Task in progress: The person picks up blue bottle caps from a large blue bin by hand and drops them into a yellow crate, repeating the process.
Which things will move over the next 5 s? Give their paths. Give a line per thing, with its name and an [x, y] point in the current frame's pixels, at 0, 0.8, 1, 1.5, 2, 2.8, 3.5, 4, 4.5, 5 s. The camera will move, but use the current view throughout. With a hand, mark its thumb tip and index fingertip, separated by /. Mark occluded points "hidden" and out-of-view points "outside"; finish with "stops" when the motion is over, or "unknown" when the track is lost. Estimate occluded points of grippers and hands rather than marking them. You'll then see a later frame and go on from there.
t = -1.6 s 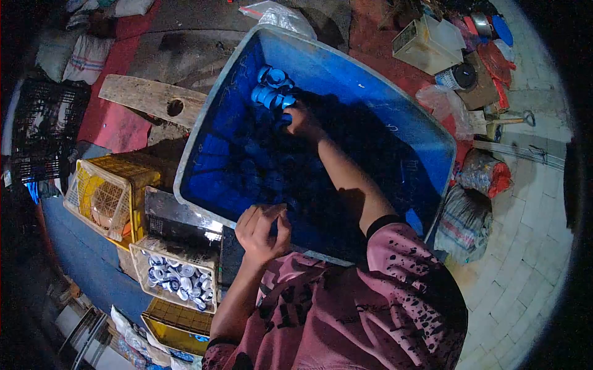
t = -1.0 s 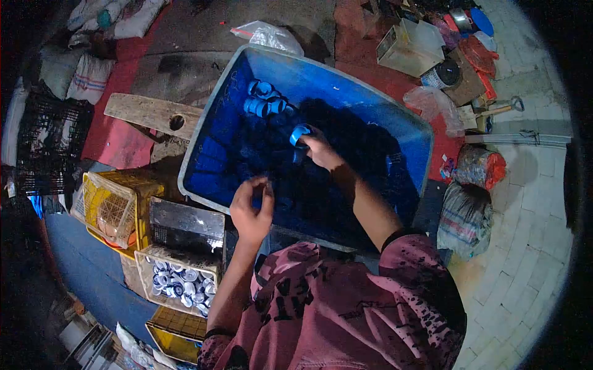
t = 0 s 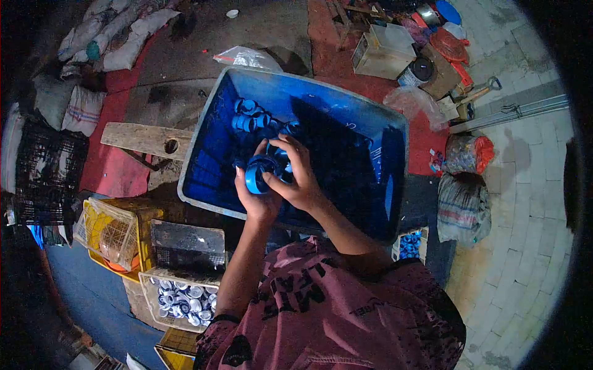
handful of blue bottle caps: [266, 169] [255, 164] [243, 168] [238, 168] [239, 167] [237, 167] [261, 165] [252, 188] [236, 221] [235, 365]
left hand: [234, 166]/[266, 142] [211, 168]/[242, 142] [199, 174]/[230, 145] [195, 177]/[223, 148] [196, 175]/[223, 147] [195, 176]/[223, 151] [204, 176]/[232, 149] [198, 201]/[221, 165] [185, 243]/[199, 198] outside/[209, 365]
right hand: [268, 177]/[275, 143] [296, 155]/[299, 146] [286, 166]/[287, 157] [271, 169]/[270, 158] [272, 172]/[269, 158] [301, 149]/[306, 129] [277, 183]/[288, 151] [265, 197]/[272, 159] [248, 210]/[246, 188] [234, 362]/[221, 351]

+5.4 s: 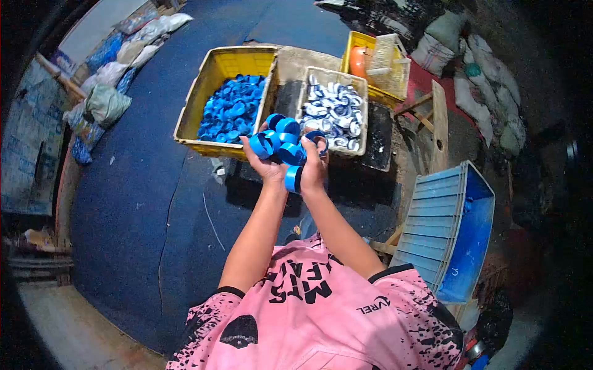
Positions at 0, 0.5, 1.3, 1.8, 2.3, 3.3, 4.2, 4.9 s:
handful of blue bottle caps: [285, 148] [207, 121] [192, 110] hidden hidden hidden hidden hidden
left hand: [238, 139]/[265, 124] [178, 122]/[195, 113] [176, 111]/[188, 118] [192, 114]/[198, 117] [275, 126]/[278, 132] [478, 215]/[476, 223] [487, 200]/[486, 213] [487, 200]/[486, 212]
right hand: [306, 138]/[306, 130] [219, 107]/[220, 107] [201, 101]/[205, 108] [224, 116]/[225, 118] [306, 189]/[305, 187] [469, 264]/[468, 264] [446, 227]/[452, 234] [448, 227]/[448, 230]

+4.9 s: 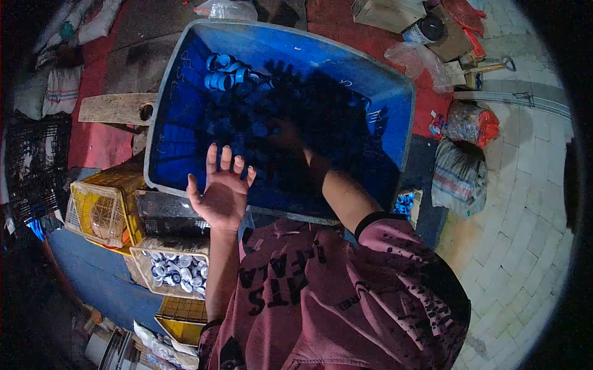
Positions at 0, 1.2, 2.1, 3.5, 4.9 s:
handful of blue bottle caps: [271, 129] [270, 136] [244, 153] [206, 322] [218, 359]
left hand: [187, 177]/[215, 144] [250, 121]/[250, 112] [192, 144]/[229, 127] [197, 335]/[200, 320] [218, 364]/[218, 357]
right hand: [259, 142]/[265, 123] [273, 158]/[281, 122] [292, 151]/[272, 124] [216, 329]/[204, 322] [220, 361]/[214, 354]

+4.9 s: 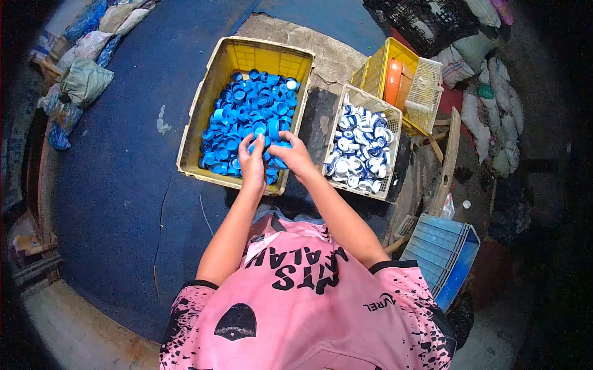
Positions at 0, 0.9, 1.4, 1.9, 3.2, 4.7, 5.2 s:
left hand: [259, 135]/[254, 135] [260, 142]/[256, 141] [298, 166]/[300, 168] [384, 193]/[384, 196] [466, 262]/[470, 263] [463, 260]/[466, 262] [463, 260]/[465, 261]
right hand: [269, 149]/[273, 137] [279, 136]/[284, 131] [341, 182]/[336, 180] [406, 233]/[404, 231] [456, 251]/[458, 256] [448, 238]/[453, 242] [443, 246]/[447, 249]

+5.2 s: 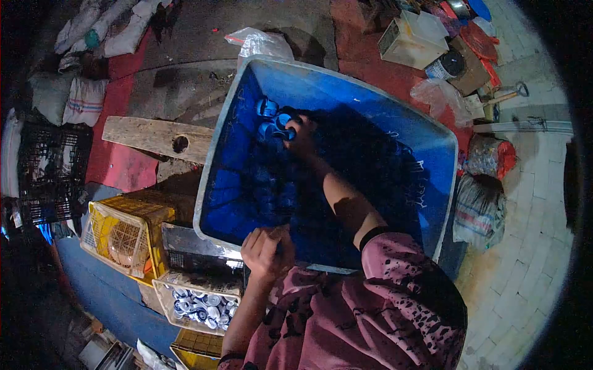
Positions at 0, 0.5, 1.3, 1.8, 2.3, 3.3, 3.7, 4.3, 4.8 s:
handful of blue bottle caps: [288, 128] [306, 143] [319, 202] [323, 213] [296, 252] outside outside outside outside
left hand: [280, 233]/[283, 230] [283, 233]/[283, 227] [281, 196]/[318, 171] [275, 200]/[309, 172] [247, 259]/[270, 225] outside outside outside outside
right hand: [284, 139]/[288, 126] [298, 151]/[302, 137] [324, 223]/[328, 194] [367, 208]/[357, 175] [320, 231]/[316, 209] outside outside outside outside

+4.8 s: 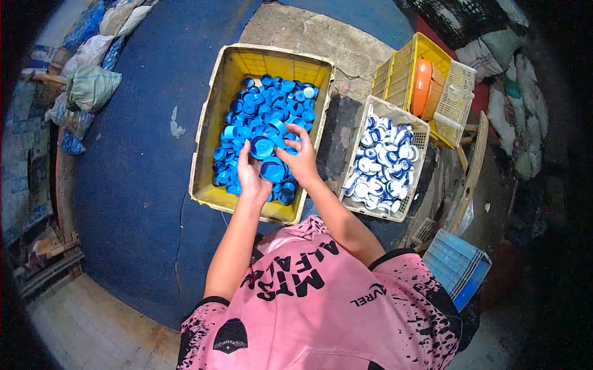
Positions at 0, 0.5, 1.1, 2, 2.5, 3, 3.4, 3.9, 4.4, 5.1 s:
handful of blue bottle caps: [271, 155] [284, 141] hidden hidden hidden hidden hidden hidden hidden hidden
handful of blue bottle caps: hidden hidden hidden hidden hidden hidden hidden [439, 265] [450, 286] [469, 309]
left hand: [244, 142]/[261, 135] [258, 137]/[263, 136] [258, 201]/[268, 198] [392, 259]/[394, 260] [460, 271]/[457, 272] [465, 293]/[466, 293] [463, 292]/[464, 292] [462, 291]/[463, 292] [463, 293]/[465, 292] [471, 309]/[475, 299]
right hand: [275, 150]/[289, 125] [296, 134]/[301, 128] [329, 172]/[326, 168] [433, 289]/[433, 285] [465, 307]/[465, 305] [444, 275]/[452, 273] [442, 266]/[449, 261] [439, 264]/[445, 261] [450, 285]/[455, 285] [469, 307]/[470, 311]

